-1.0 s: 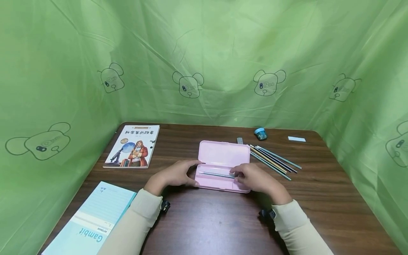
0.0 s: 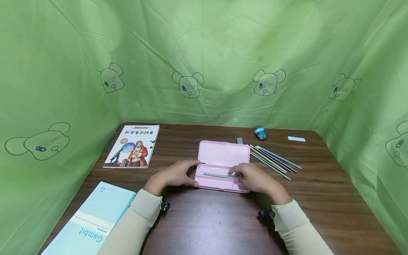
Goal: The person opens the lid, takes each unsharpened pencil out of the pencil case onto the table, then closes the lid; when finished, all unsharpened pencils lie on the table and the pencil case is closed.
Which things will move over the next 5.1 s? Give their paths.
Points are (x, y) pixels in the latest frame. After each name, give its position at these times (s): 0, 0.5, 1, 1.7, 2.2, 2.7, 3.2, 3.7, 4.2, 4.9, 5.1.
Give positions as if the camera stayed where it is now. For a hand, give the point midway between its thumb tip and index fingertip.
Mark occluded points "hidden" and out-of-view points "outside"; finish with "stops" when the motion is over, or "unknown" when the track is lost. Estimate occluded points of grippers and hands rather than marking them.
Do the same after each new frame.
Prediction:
teal unsharpened pencil: (221, 176) (241, 154) (264, 151) (267, 158) (269, 160) hidden hidden hidden hidden hidden hidden
pale striped unsharpened pencil: hidden (222, 167) (222, 167) (222, 167) (222, 167) (222, 167) (222, 168) (221, 176) (221, 177) (235, 159) (253, 148)
right hand: (233, 178) (250, 159) (273, 158) (274, 163) (272, 162) (248, 166) (234, 178) (232, 180) (233, 180) (250, 164) (267, 156)

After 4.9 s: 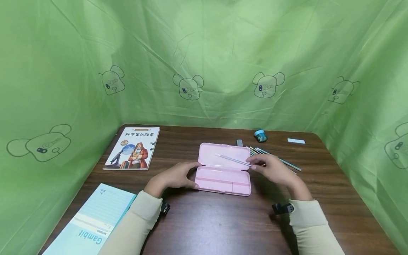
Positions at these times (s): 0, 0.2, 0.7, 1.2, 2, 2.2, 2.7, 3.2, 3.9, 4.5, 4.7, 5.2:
pale striped unsharpened pencil: (235, 161) (253, 149) (279, 153) (279, 156) (279, 156) (280, 156) hidden hidden hidden hidden hidden hidden
left hand: (200, 177) (200, 178) (200, 178) (200, 177) (200, 178) (200, 178) (200, 178) (200, 178) (197, 177) (211, 170) (214, 171) (214, 171)
right hand: (250, 165) (267, 158) (293, 160) (294, 163) (294, 163) (294, 162) (271, 156) (245, 148) (247, 160) (232, 170) (228, 170) unknown

